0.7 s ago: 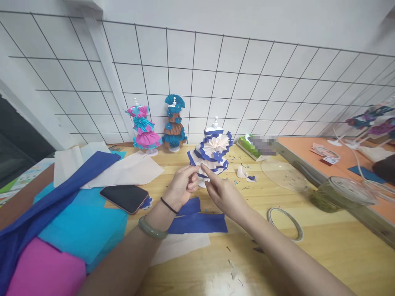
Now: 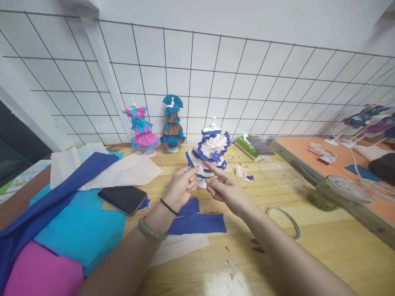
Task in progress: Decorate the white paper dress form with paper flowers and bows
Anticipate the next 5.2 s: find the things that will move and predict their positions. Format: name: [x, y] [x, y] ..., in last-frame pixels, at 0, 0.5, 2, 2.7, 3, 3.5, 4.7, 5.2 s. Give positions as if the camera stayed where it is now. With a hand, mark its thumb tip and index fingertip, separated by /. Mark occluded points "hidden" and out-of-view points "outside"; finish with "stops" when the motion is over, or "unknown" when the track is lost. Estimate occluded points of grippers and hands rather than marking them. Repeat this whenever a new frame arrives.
left hand: [202, 167]/[192, 175] [202, 167]/[195, 175] [199, 165]/[193, 176] [201, 168]/[192, 176] [201, 169]/[193, 176] [199, 168]/[192, 177] [200, 166]/[192, 175] [180, 156]/[188, 165]
right hand: [206, 179]/[205, 162] [207, 183]/[201, 166] [205, 181]/[202, 166] [204, 181]/[201, 166] [206, 180]/[202, 165] [205, 180]/[201, 166] [226, 199]/[217, 193] [252, 180]/[250, 180]

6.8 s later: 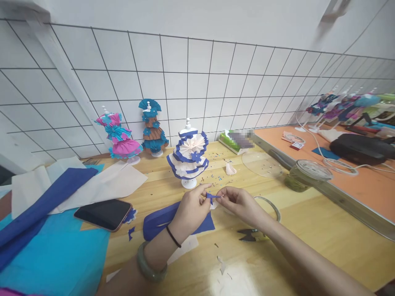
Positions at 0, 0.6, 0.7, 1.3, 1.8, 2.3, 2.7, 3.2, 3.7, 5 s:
blue and white paper scrap: [212, 199] [213, 192] [214, 193] [213, 193] [214, 200] [207, 194] [209, 199] [215, 204] [209, 208] hidden
left hand: [208, 199]/[213, 186] [213, 192]/[212, 187] [213, 192]/[213, 188] [217, 199]/[216, 190] [220, 206]/[222, 204] [213, 197]/[214, 191] [210, 199]/[211, 199] [219, 195]/[225, 203] [212, 205]/[206, 186] [163, 204]/[165, 207]
right hand: [216, 198]/[217, 201] [220, 191]/[220, 198] [218, 195]/[218, 202] [217, 196]/[217, 203] [215, 201]/[213, 200] [217, 196]/[211, 186] [226, 262]/[225, 272] [215, 205]/[218, 209] [215, 208]/[205, 204] [230, 196]/[226, 188]

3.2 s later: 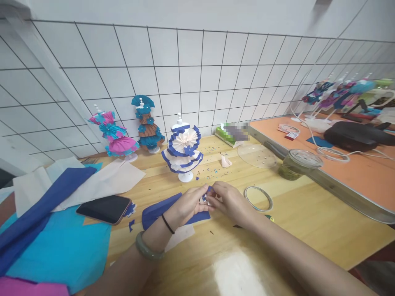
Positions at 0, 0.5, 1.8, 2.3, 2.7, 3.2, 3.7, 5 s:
small blue paper scrap: [131, 224] [131, 224] hidden hidden hidden [141, 251] [180, 237] hidden
left hand: [211, 186]/[217, 194] [206, 196]/[201, 179] [158, 197]/[160, 200] [134, 227]/[137, 229] [130, 223]/[130, 231] [147, 237]/[145, 226] [183, 230]/[185, 223] [184, 245]/[190, 236]
right hand: [209, 196]/[211, 200] [208, 199]/[199, 196] [222, 187]/[219, 180] [212, 201]/[208, 196] [207, 184]/[201, 181] [203, 183]/[201, 180] [188, 236]/[180, 235] [186, 246]/[178, 235]

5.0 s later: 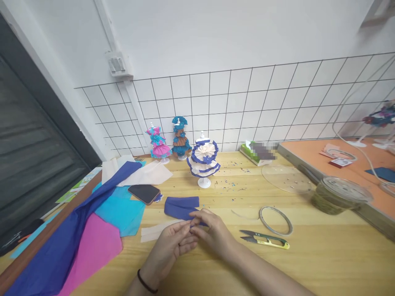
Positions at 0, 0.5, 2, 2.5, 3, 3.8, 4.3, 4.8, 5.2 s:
small cream pleated paper piece: hidden hidden hidden hidden [221, 169] [217, 189] [218, 190] [215, 188] [215, 190]
left hand: [191, 223]/[197, 222] [188, 235]/[189, 229] unknown
right hand: [192, 227]/[188, 216] [185, 243]/[181, 215] [212, 202]/[208, 197] unknown

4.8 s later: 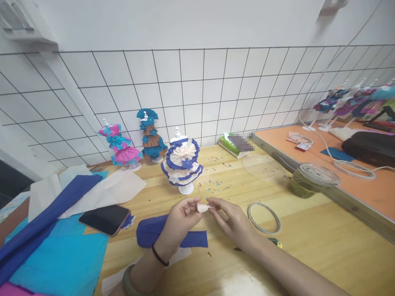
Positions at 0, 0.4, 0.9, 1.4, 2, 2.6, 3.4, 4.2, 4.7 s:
small cream pleated paper piece: [203, 208] [203, 210] [203, 214] [203, 214] [201, 213] [202, 209] [200, 210] [200, 213] [198, 214]
left hand: [206, 214]/[201, 201] [203, 213]/[204, 201] [201, 215]/[204, 196] [202, 214]/[206, 216] [201, 216]/[205, 209] [209, 215]/[202, 199] [206, 212]/[203, 203] [205, 214]/[202, 206] [202, 217]/[200, 202]
right hand: [214, 211]/[207, 203] [211, 215]/[203, 205] [210, 215]/[203, 202] [210, 215]/[203, 204] [211, 216]/[202, 205] [209, 213]/[207, 198] [211, 212]/[206, 197] [208, 213]/[205, 199] [206, 216]/[203, 202]

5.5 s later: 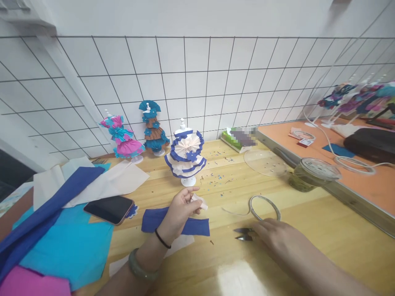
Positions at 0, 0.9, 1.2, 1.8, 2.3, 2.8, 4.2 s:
small cream pleated paper piece: [199, 202] [195, 198] [195, 199] [199, 204] [201, 204] [202, 205] [206, 212]
yellow-handled thread snips: [247, 234] [213, 200] [215, 202] [215, 206] stops
left hand: [205, 200]/[200, 189] [202, 195]/[195, 184] [204, 197]/[197, 186] [204, 206]/[201, 191] [207, 206]/[202, 192] [208, 204]/[203, 192] [212, 212]/[207, 195]
right hand: [257, 232]/[252, 238] [215, 202]/[208, 201] [215, 204]/[213, 208] [216, 207]/[215, 213] [217, 207]/[218, 216] [217, 206]/[218, 215] [216, 210]/[221, 220]

